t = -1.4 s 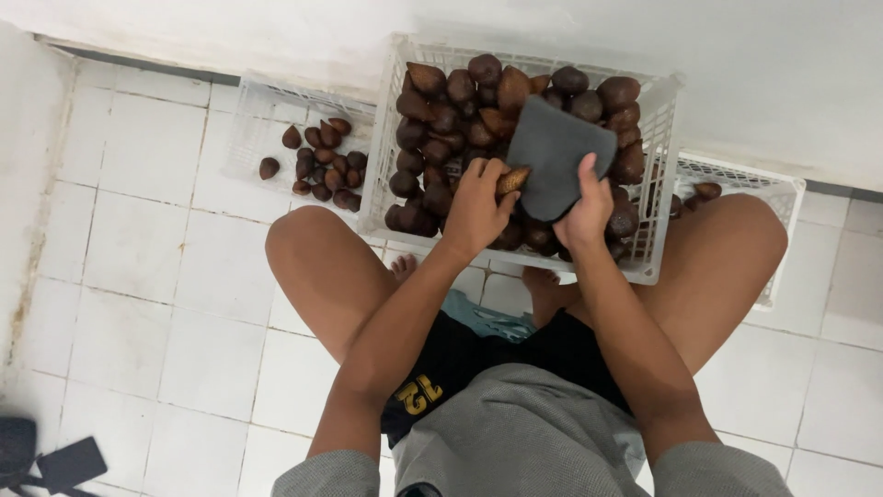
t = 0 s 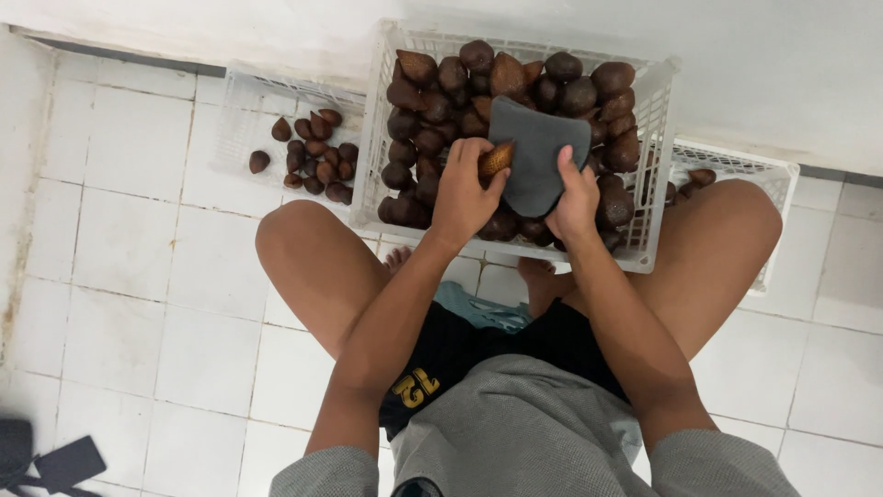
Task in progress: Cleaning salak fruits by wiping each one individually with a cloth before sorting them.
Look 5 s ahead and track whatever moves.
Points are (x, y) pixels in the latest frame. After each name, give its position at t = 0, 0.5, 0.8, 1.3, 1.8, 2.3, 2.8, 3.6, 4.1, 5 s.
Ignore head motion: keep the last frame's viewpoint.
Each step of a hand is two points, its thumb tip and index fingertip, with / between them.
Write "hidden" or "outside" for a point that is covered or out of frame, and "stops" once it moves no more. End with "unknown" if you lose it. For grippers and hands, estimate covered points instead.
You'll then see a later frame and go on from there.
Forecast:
light brown salak fruit: (495, 159) (497, 159) (513, 167) (496, 156) (492, 156) (486, 152) (495, 149) (501, 155) (506, 154) (503, 171)
left hand: (506, 168)/(493, 152) (507, 169)/(492, 151) (523, 176)/(507, 156) (508, 163)/(490, 149) (504, 161)/(487, 152) (502, 155)/(479, 152) (493, 150)/(487, 131) (495, 153)/(501, 139) (494, 153)/(501, 138) (513, 171)/(496, 156)
right hand: (574, 147)/(553, 150) (569, 151)/(549, 154) (557, 149)/(539, 157) (585, 136)/(573, 151) (578, 163)/(560, 170) (565, 182)/(550, 176) (562, 181)/(548, 192) (569, 161)/(539, 173) (564, 158)/(538, 174) (545, 156)/(532, 189)

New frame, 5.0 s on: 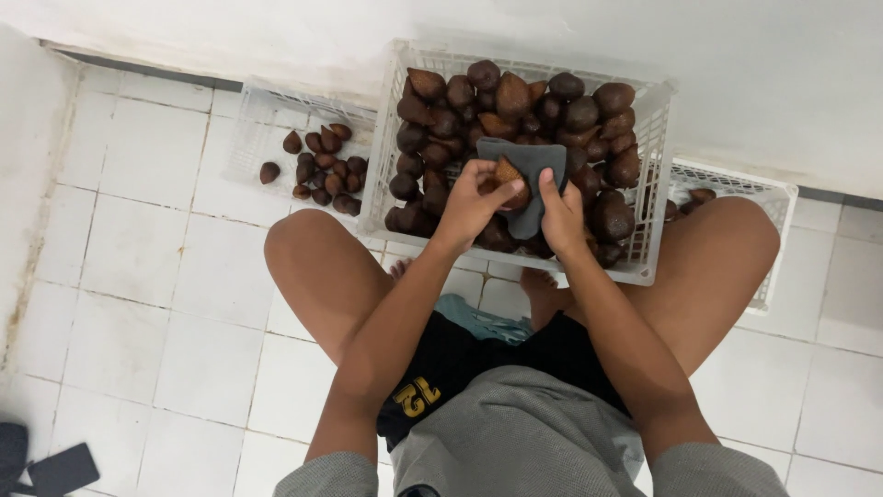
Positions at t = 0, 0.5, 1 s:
gray cloth: (531, 177) (513, 172) (544, 165)
left hand: (519, 183)/(502, 169) (498, 165)/(501, 148) (506, 171)/(503, 157)
right hand: (550, 169)/(537, 201) (513, 198)/(510, 156) (580, 149)/(555, 161)

